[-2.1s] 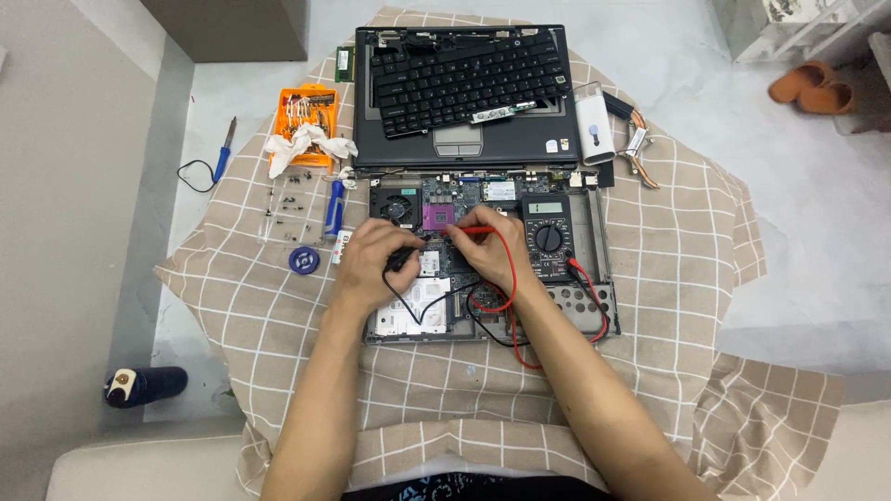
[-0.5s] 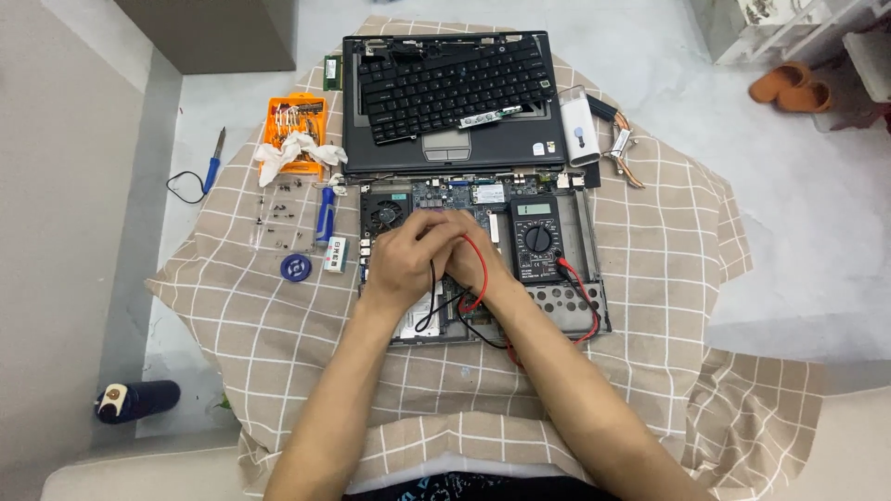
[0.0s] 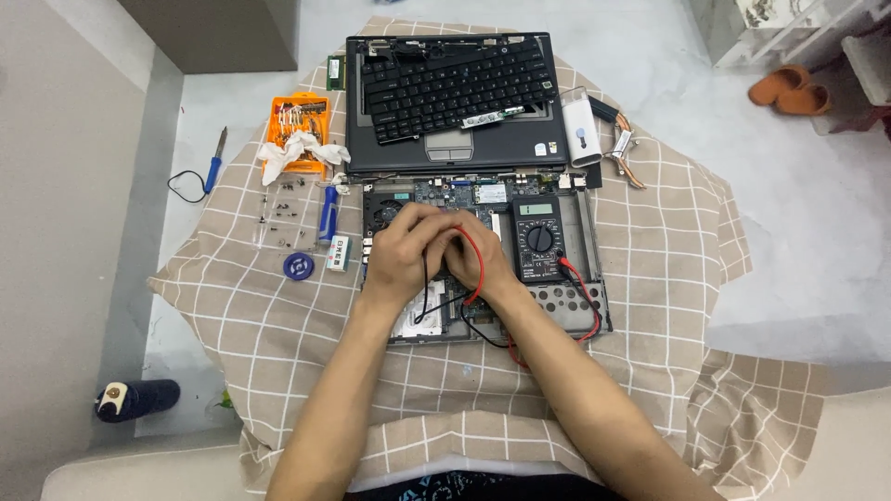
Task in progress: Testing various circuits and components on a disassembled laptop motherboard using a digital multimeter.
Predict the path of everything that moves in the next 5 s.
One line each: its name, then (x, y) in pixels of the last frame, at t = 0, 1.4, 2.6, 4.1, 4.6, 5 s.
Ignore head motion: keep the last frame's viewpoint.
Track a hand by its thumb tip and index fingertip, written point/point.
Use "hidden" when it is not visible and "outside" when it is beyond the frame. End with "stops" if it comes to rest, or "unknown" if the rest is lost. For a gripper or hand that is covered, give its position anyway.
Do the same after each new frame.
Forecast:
red multimeter probe: (457, 230) (443, 222) (444, 221) (429, 201) (430, 212) (430, 210)
black multimeter probe: (423, 250) (372, 235) (396, 220) (407, 217) stops
left hand: (455, 225)/(459, 222) (402, 234)/(399, 220) (405, 211)/(407, 208) (430, 218)/(424, 201) (430, 208)/(428, 207) (430, 206)/(428, 205)
right hand: (443, 232)/(436, 231) (441, 219)/(439, 224) (444, 219)/(444, 221) (429, 216)/(431, 217) (451, 238)/(451, 218) (539, 253)/(549, 229)

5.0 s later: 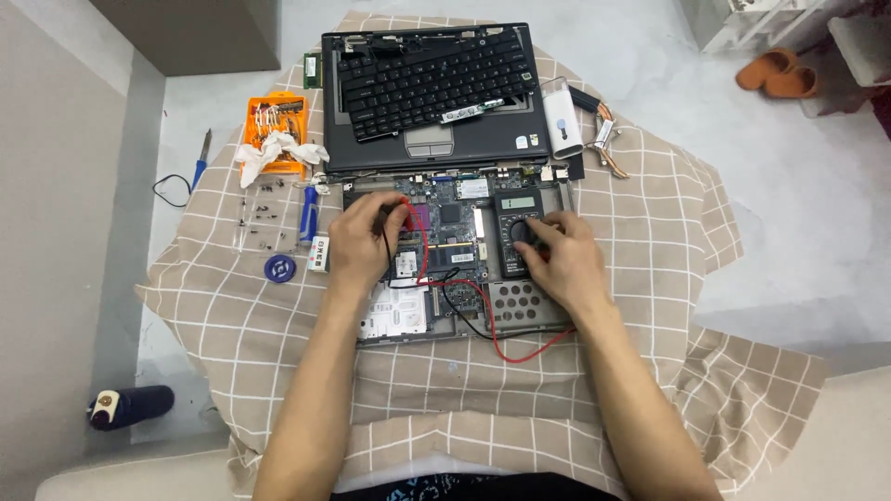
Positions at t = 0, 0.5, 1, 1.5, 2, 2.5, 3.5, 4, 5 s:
red multimeter probe: (405, 207) (407, 211) (408, 214) (403, 213) (413, 222) (462, 198) (450, 202) stops
left hand: (405, 204)/(403, 202) (400, 203)/(400, 202) (401, 204)/(401, 203) (398, 206)/(400, 204) (409, 216)/(411, 212) (391, 191)/(390, 194) (411, 200)/(408, 197) stops
right hand: (520, 247)/(529, 222) (528, 241)/(522, 233) (522, 243)/(528, 232) (522, 246)/(520, 223) (409, 228)/(404, 206) (454, 199)/(455, 191) (446, 199)/(444, 199) stops

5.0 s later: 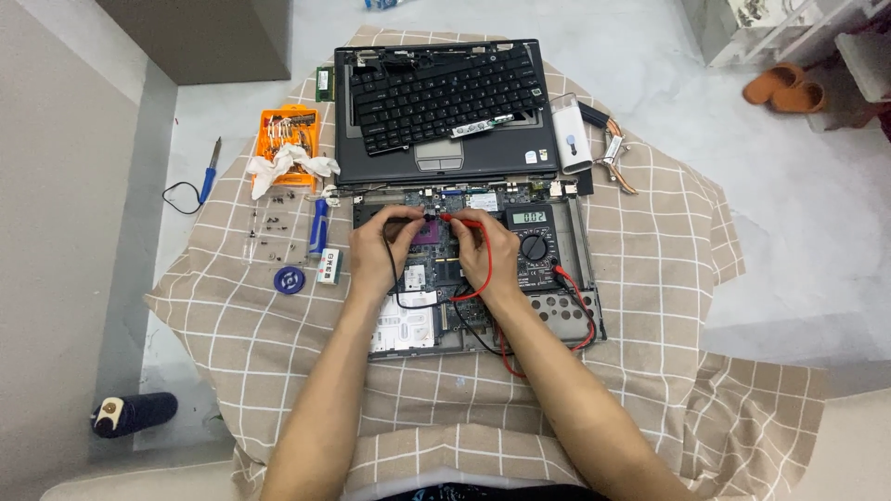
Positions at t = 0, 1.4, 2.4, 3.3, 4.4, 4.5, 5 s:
right hand: (453, 218)/(451, 220) (453, 220)/(449, 221) (453, 217)/(451, 217) (455, 217)/(453, 215) (466, 221)/(476, 218) stops

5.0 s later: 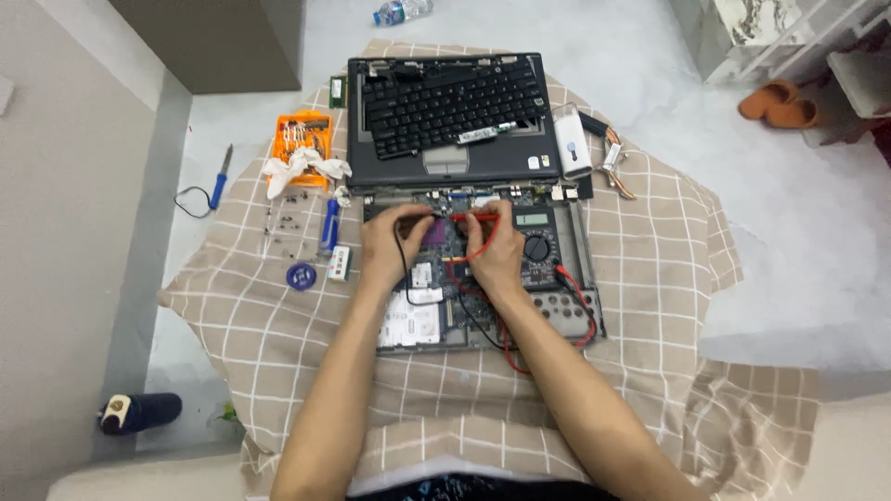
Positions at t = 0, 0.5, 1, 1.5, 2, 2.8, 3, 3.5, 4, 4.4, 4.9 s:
red multimeter probe: (473, 217) (474, 214) (475, 214) (459, 229) (455, 222) (452, 219) (451, 219) (452, 220) (452, 220) (452, 220) (460, 218)
black multimeter probe: (416, 218) (416, 217) (422, 218) (437, 237) (436, 234) (433, 230) (433, 230) (432, 230) (432, 232) (433, 230) (425, 222)
left hand: (430, 218)/(431, 210) (430, 215)/(433, 207) (433, 217)/(442, 208) (445, 233)/(456, 218) (449, 226)/(454, 218) (447, 226)/(453, 217) (447, 227)/(454, 218) (448, 225)/(455, 217) (448, 226)/(454, 216) (445, 232)/(447, 217) (441, 215)/(446, 207)
right hand: (468, 217)/(478, 214) (470, 212)/(478, 210) (469, 212)/(474, 210) (453, 226)/(454, 221) (501, 225)/(533, 202) (536, 250)/(535, 239) (538, 252)/(539, 247) (530, 256)/(542, 251) (485, 247)/(493, 234) (437, 229)/(447, 215) (457, 223)/(458, 218)

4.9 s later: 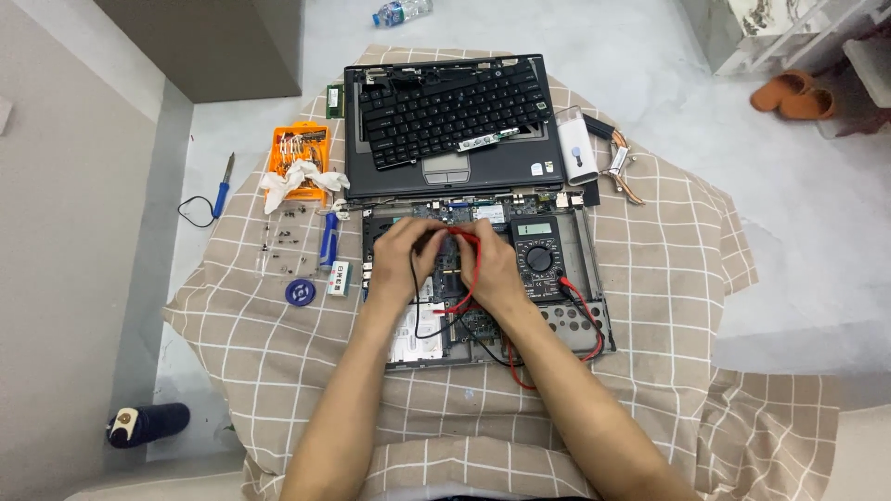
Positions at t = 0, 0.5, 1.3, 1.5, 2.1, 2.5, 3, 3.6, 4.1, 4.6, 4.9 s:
red multimeter probe: (461, 232) (465, 229) (469, 229) (468, 229) (455, 232) (453, 232) (439, 252) stops
black multimeter probe: (425, 238) (423, 237) (420, 237) (420, 237) (419, 238) (412, 238) (350, 238) (376, 249) stops
left hand: (441, 231)/(446, 223) (441, 230)/(445, 226) (439, 230)/(443, 227) (438, 229)/(442, 226) (438, 230)/(442, 227) (435, 230)/(435, 228) (374, 228)/(374, 235) (396, 244)/(393, 249) stops
right hand: (458, 238)/(459, 233) (462, 232)/(465, 228) (464, 230)/(469, 227) (464, 230)/(469, 227) (455, 236)/(459, 233) (457, 238)/(459, 237) (438, 252)/(444, 248) stops

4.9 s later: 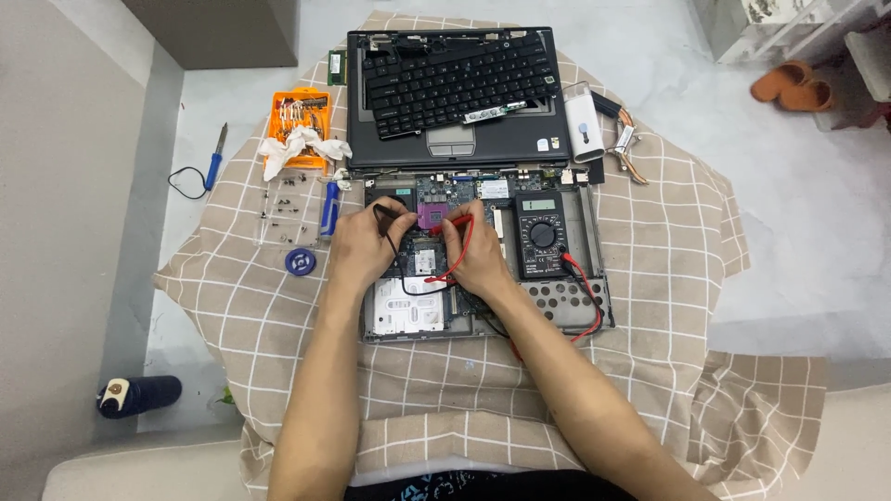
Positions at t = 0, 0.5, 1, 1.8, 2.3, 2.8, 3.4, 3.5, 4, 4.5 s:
red multimeter probe: (450, 224) (449, 224) (450, 224) (450, 223) (468, 210) (465, 211) (457, 193) (451, 188) stops
black multimeter probe: (387, 216) (387, 216) (387, 216) (389, 217) (401, 209) (404, 210) (394, 195) (393, 195) (391, 194) (408, 197)
left hand: (410, 212)/(405, 216) (413, 210)/(407, 216) (411, 209)/(406, 215) (413, 211)/(407, 216) (425, 209)/(423, 208) (426, 209)/(424, 213) (414, 189)/(412, 189) (413, 189)/(410, 189) (412, 190)/(410, 191) (419, 196)/(423, 183)
right hand: (443, 224)/(447, 220) (443, 222)/(449, 219) (444, 223)/(449, 220) (444, 223)/(450, 220) (464, 205)/(469, 205) (460, 208)/(465, 206) (453, 189)/(461, 191) (446, 184)/(452, 185) (445, 185)/(449, 185) (437, 192)/(440, 187)

